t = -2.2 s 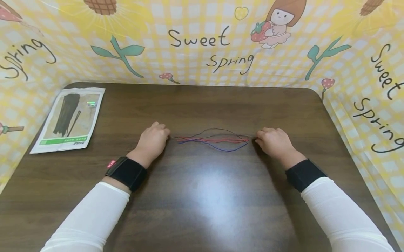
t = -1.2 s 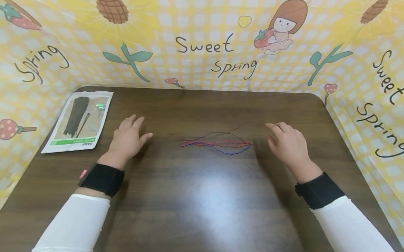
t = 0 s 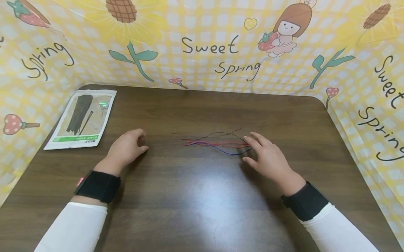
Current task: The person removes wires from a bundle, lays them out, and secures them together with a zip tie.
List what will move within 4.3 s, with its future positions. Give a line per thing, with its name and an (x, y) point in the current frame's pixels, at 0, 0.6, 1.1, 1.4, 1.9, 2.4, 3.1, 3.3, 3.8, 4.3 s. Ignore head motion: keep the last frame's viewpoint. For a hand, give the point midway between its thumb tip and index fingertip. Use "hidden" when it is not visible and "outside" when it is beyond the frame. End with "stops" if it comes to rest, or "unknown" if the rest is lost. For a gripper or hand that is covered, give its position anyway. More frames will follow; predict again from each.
bundle of colored wires: (218, 143) (218, 143) (211, 141) (209, 143) (214, 143) (216, 143) stops
left hand: (141, 143) (173, 136) (200, 143) (202, 147) (200, 149) (199, 148) (194, 147) (192, 151) (187, 145) (176, 140)
right hand: (238, 147) (228, 140) (204, 146) (204, 149) (215, 137) (228, 131) (236, 134) (240, 131) (242, 131) (243, 131)

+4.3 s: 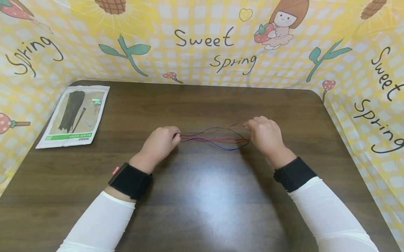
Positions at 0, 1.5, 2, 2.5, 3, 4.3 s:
left hand: (171, 136) (166, 132) (169, 134) (173, 134) (174, 135) (162, 134)
right hand: (240, 126) (239, 135) (240, 135) (240, 136) (240, 135) (244, 137)

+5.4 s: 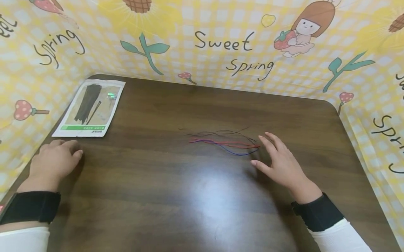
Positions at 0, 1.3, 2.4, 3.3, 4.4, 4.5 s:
left hand: (75, 146) (64, 139) (69, 133) (72, 137) (68, 135) (66, 134)

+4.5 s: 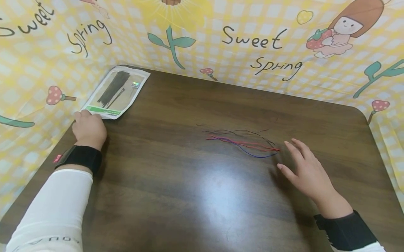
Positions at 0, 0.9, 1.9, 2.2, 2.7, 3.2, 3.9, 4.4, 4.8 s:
white bag of zip ties: (116, 92) (115, 94) (107, 93) (104, 93) (101, 95) (108, 96) (113, 100) (99, 88) (100, 96)
black zip tie: (115, 98) (106, 107) (82, 109) (73, 109) (62, 110) (73, 113) (79, 122) (49, 93) (27, 85)
right hand: (275, 154) (276, 152) (274, 150) (273, 151) (272, 151) (269, 150) (216, 148) (229, 150) (239, 152)

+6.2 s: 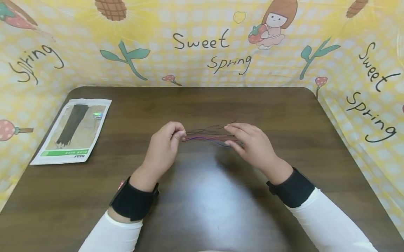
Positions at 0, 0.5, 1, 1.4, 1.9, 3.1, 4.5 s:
black zip tie: (206, 134) (213, 131) (223, 133) (229, 135) (236, 140) (236, 137) (236, 141)
left hand: (176, 133) (184, 129) (191, 130) (197, 133) (203, 137) (205, 132) (208, 138)
right hand: (220, 136) (229, 134) (244, 136) (250, 139) (255, 143) (256, 147) (256, 142)

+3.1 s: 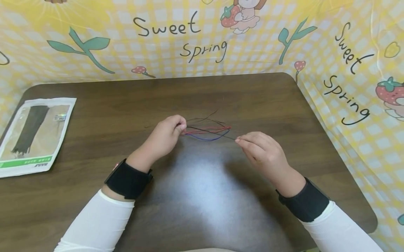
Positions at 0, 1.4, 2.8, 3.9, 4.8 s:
black zip tie: (211, 132) (212, 136) (213, 147) (205, 137) (200, 130)
left hand: (179, 128) (184, 134) (189, 126) (189, 130) (188, 130)
right hand: (231, 142) (231, 136) (226, 153) (211, 144) (204, 139)

